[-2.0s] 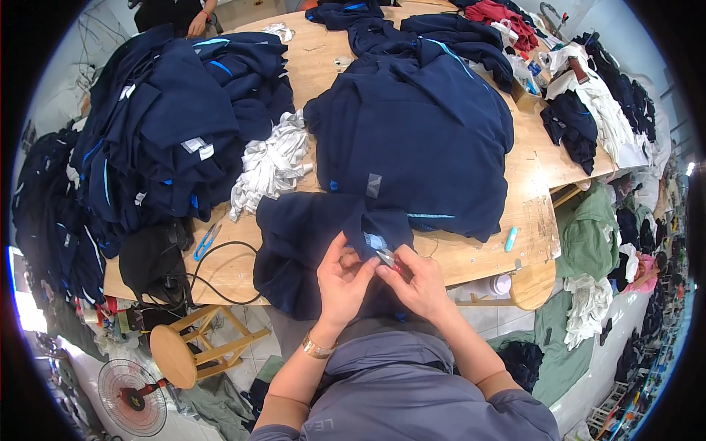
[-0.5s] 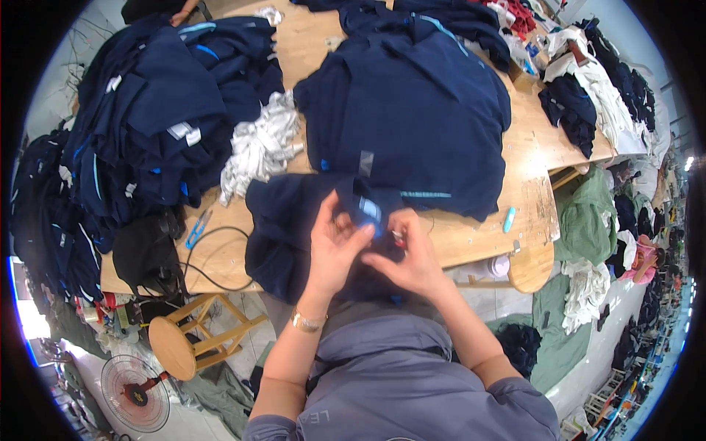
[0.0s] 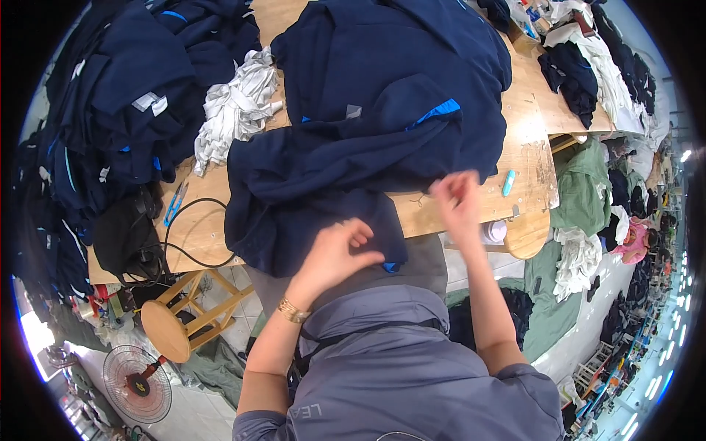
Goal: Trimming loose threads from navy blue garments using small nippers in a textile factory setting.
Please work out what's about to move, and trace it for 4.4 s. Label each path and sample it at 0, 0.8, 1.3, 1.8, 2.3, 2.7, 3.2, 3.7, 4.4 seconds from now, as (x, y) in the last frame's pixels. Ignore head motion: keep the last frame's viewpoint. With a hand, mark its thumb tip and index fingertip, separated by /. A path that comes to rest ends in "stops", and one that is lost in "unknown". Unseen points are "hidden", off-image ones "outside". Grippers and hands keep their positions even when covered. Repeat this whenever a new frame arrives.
navy shirt with bright blue trim: (331, 182) (321, 170) (312, 175) (334, 184) (339, 184) (319, 183) (329, 183) (316, 191) (330, 168)
red-handled thread nippers: (395, 195) (404, 189) (372, 167) (470, 161) (431, 152) (385, 168) (404, 192) (510, 101) (475, 170)
left hand: (376, 257)/(368, 235) (237, 205)/(228, 197) (259, 214)/(248, 215) (273, 215)/(264, 213) (261, 158)/(259, 159) (233, 168)/(248, 162) (263, 218)/(250, 204) (165, 195)/(175, 191) (294, 185)/(284, 175)
right hand: (432, 190)/(449, 186) (371, 196)/(394, 193) (338, 189)/(359, 185) (442, 156)/(456, 166) (406, 157)/(427, 157) (363, 172)/(383, 166) (395, 206)/(412, 192) (473, 108)/(496, 113) (447, 161)/(464, 169)

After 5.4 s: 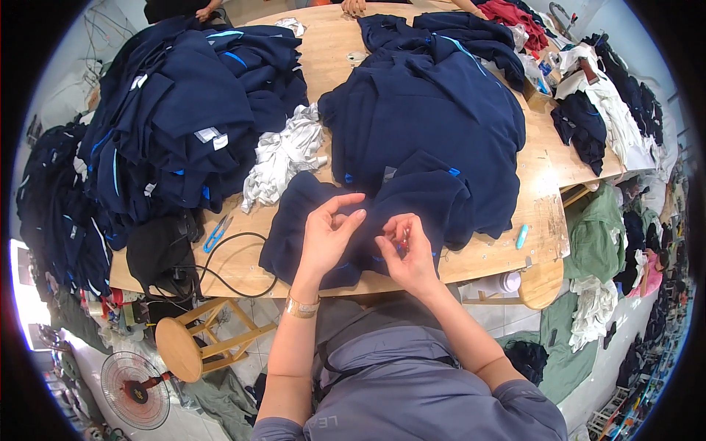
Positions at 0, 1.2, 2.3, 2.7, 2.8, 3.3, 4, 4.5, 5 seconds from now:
navy shirt with bright blue trim: (373, 220) (375, 225) (354, 211) stops
red-handled thread nippers: (402, 239) (467, 226) (439, 226) (412, 241) (406, 237) (405, 211) (393, 238) (393, 241) (389, 243)
left hand: (363, 214)/(361, 200) (337, 203)/(338, 198) (348, 218)/(374, 223) (323, 224)/(357, 226) (322, 227)/(356, 225) (337, 230)/(372, 230) (344, 236)/(368, 235) stops
right hand: (382, 238)/(396, 235) (445, 222)/(457, 226) (411, 222)/(423, 233) (394, 232)/(410, 242) (388, 237)/(405, 244) (382, 221)/(383, 219) (382, 246)/(398, 239) (379, 248)/(399, 244) (377, 252)/(399, 247)

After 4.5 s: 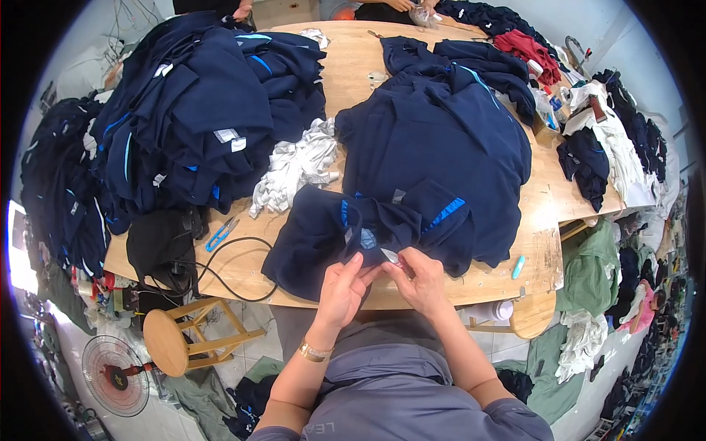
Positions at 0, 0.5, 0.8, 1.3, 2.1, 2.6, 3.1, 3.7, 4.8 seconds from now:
red-handled thread nippers: (396, 261) (392, 264) (401, 260) (394, 266) (400, 262) (398, 258) (396, 269) (428, 234) (477, 242)
left hand: (352, 254)/(376, 256) (352, 256)/(372, 256) (354, 256)/(377, 254) (369, 260)/(367, 275) (354, 256)/(378, 255) (351, 254)/(376, 250) (368, 261)/(392, 268) (379, 239)/(378, 250) (424, 254)/(419, 248)
right hand: (382, 267)/(401, 265) (380, 270)/(401, 268) (386, 266)/(403, 264) (383, 273)/(403, 273) (384, 269)/(405, 267) (381, 267)/(401, 256) (402, 270)/(394, 250) (408, 245)/(403, 235) (458, 246)/(453, 238)

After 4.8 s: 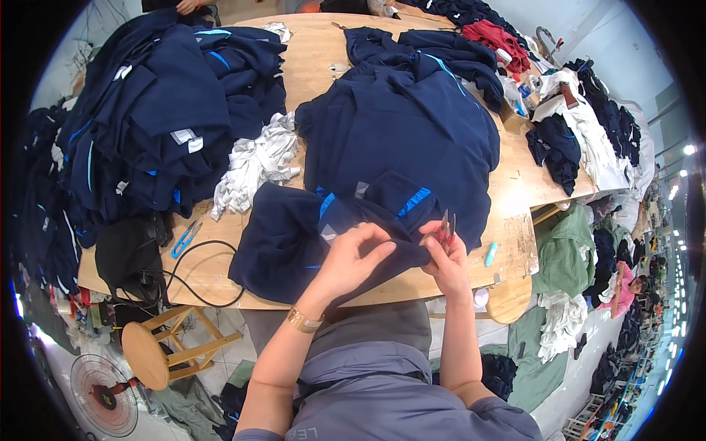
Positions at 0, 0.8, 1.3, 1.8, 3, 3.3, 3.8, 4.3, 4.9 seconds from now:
navy shirt with bright blue trim: (336, 226) (333, 219) (335, 219) (336, 220) (326, 246) (322, 235) (331, 255) (328, 252) (322, 253)
red-handled thread nippers: (447, 233) (386, 249) (389, 251) (385, 253) (366, 241) (370, 239) (366, 247) (372, 239) (381, 230)
left hand: (391, 248)/(386, 242) (351, 226)/(351, 231) (351, 225)/(350, 229) (353, 226)/(354, 231) (260, 237)/(251, 254) (196, 229)/(207, 216) (319, 254)/(334, 241) (308, 248)/(330, 240) (293, 235)/(315, 234)
right hand: (428, 238)/(422, 230) (371, 259)/(391, 250) (376, 258)/(397, 252) (374, 261)/(395, 253) (360, 247)/(367, 230) (357, 244)/(361, 225) (349, 258)/(344, 249) (354, 245)/(362, 248) (358, 236)/(363, 236)

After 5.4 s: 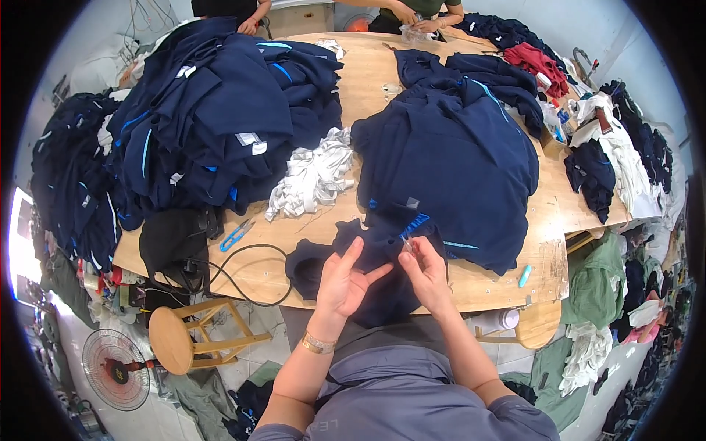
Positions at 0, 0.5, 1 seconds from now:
right hand: (403, 253)/(405, 251) (395, 248)/(399, 245) (408, 259)/(420, 260)

